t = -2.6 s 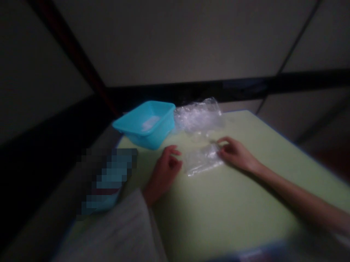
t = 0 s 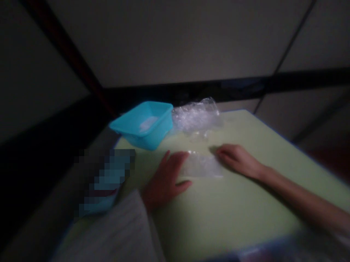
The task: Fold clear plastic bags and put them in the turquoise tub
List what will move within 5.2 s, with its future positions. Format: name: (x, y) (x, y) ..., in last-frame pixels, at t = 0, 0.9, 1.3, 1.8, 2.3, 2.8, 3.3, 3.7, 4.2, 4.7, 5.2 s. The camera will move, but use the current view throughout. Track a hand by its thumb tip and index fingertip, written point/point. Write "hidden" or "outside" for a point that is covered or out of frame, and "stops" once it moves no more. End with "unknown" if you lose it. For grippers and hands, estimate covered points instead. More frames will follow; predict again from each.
clear plastic bag: (200, 164) (193, 162) (194, 163) (196, 169) (196, 168) (195, 168) (195, 169) (196, 167) (197, 167) (195, 162) (190, 164)
left hand: (188, 181)/(190, 156) (206, 210)/(211, 178) (206, 214)/(212, 182) (190, 179)/(191, 159) (195, 192)/(191, 159) (185, 174)/(185, 159) (196, 193)/(195, 175) (189, 180)/(194, 178) (188, 175)/(190, 180) (182, 169)/(178, 152) (182, 168)/(175, 148)
right hand: (220, 156)/(217, 159) (220, 182)/(220, 184) (220, 187)/(213, 183) (219, 191)/(211, 186) (218, 190)/(211, 187) (217, 182)/(213, 182) (214, 180)/(210, 179) (214, 189)/(209, 178) (211, 171)/(209, 167) (205, 151)/(205, 144) (192, 186)/(189, 159)

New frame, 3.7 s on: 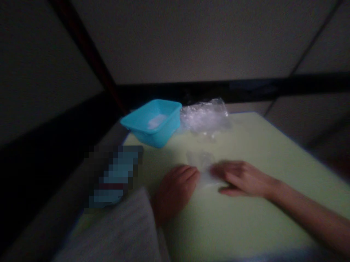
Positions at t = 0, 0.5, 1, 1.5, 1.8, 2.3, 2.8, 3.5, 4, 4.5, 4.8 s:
clear plastic bag: (203, 167) (204, 168) (201, 162) (197, 165) (196, 164) (200, 171) (201, 168) (203, 162) (204, 162) (207, 169) (210, 171)
left hand: (195, 180)/(200, 179) (194, 175)/(197, 180) (188, 169)/(185, 151) (188, 168)/(182, 147) (191, 171)/(191, 153) (199, 182)/(199, 162) (198, 184)/(200, 163) (194, 166)/(193, 173) (192, 164)/(191, 171) (161, 140)/(160, 128) (156, 141)/(161, 138)
right hand: (221, 192)/(216, 180) (219, 173)/(216, 168) (212, 153)/(213, 145) (198, 187)/(196, 159) (197, 187)/(195, 157) (198, 189)/(195, 158) (203, 187)/(197, 158) (212, 155)/(214, 161) (207, 163)/(205, 160) (209, 166)/(208, 167) (212, 166)/(209, 168)

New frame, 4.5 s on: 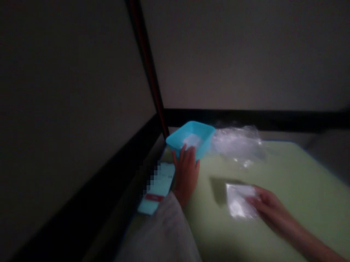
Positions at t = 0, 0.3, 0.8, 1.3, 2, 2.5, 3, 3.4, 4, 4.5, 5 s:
clear plastic bag: (242, 201) (245, 205) (275, 163) (252, 158) (282, 160) (322, 215) (285, 197) (285, 207) (287, 187) (289, 177) (288, 175)
turquoise plastic tub: (191, 140) (192, 140) (218, 156) (244, 173) (243, 176) (241, 177) (249, 185) (254, 191) (252, 185) (248, 184) (248, 184)
left hand: (196, 161)/(197, 150) (193, 161)/(197, 159) (210, 188)/(214, 192) (224, 211)/(231, 215) (225, 211)/(231, 215) (224, 211)/(232, 216) (228, 222)/(235, 225) (218, 212)/(227, 216) (247, 224)/(248, 208) (252, 224)/(260, 194) (251, 225)/(257, 190)
right hand: (246, 200)/(242, 199) (250, 201)/(243, 200) (279, 160)/(280, 159) (258, 155)/(264, 155) (281, 148)/(283, 145) (304, 200)/(304, 204) (276, 189)/(271, 182) (274, 199)/(271, 191) (279, 176)/(274, 172) (286, 166)/(285, 163) (287, 166)/(288, 162)

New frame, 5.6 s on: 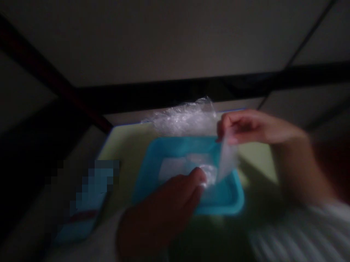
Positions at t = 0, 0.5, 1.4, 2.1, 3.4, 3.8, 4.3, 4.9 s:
clear plastic bag: (226, 157) (227, 156) (227, 155) (215, 154) (196, 170) (206, 179) (208, 181) (202, 175)
left hand: (195, 201)/(208, 187) (231, 208)/(219, 200) (203, 192)/(213, 186) (203, 201)/(198, 178) (205, 255)/(199, 214) (203, 247)/(198, 212) (203, 242)/(200, 206) (164, 234)/(176, 189)
right hand: (227, 146)/(231, 140) (227, 146)/(232, 141) (226, 146)/(230, 141) (215, 144)/(219, 141) (193, 154)/(191, 161) (203, 174)/(203, 184) (201, 179)/(201, 186) (199, 158)/(189, 158)

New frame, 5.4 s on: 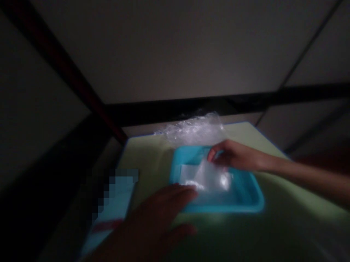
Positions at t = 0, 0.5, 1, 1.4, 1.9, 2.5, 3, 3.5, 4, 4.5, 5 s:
clear plastic bag: (211, 177) (200, 177) (193, 183) (192, 184) (194, 183) (197, 179) (196, 175) (196, 175) (196, 175) (196, 175) (187, 162)
turquoise plastic tub: (215, 179) (215, 179) (215, 179) (215, 179) (215, 179) (215, 179) (215, 179) (215, 179) (215, 179) (214, 178) (204, 162)
left hand: (187, 232)/(194, 194) (182, 221)/(188, 191) (178, 215)/(184, 189) (177, 212)/(183, 188) (178, 210)/(183, 188) (176, 205)/(181, 186) (175, 191)/(180, 179) (173, 191)/(177, 179) (172, 187)/(174, 177) (179, 187)/(171, 191) (165, 173)/(160, 179)
right hand: (218, 165)/(210, 166) (212, 175)/(201, 167) (198, 182)/(198, 184) (194, 182)/(193, 180) (191, 191)/(187, 185) (195, 179)/(186, 173) (229, 191)/(230, 203) (227, 195)/(223, 201) (226, 184)/(223, 192) (239, 162)/(253, 170) (242, 164)/(238, 167)

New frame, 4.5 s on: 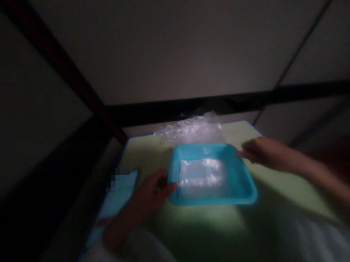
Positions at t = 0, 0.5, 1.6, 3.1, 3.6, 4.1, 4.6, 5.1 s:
clear plastic bag: (194, 170) (186, 160) (148, 141) stops
turquoise plastic tub: (211, 174) (201, 159) (150, 142) stops
clear plastic bag: hidden hidden hidden (204, 152) (203, 175) (204, 176) (200, 175) (218, 204)
left hand: (178, 183)/(171, 188) (164, 170)/(160, 176) (129, 157)/(102, 156) (188, 187)/(193, 183) (196, 204)/(206, 196) (195, 197)/(199, 187) (205, 215)/(211, 197) (204, 198)/(199, 205)
right hand: (235, 159)/(249, 167) (237, 160)/(235, 164) unknown

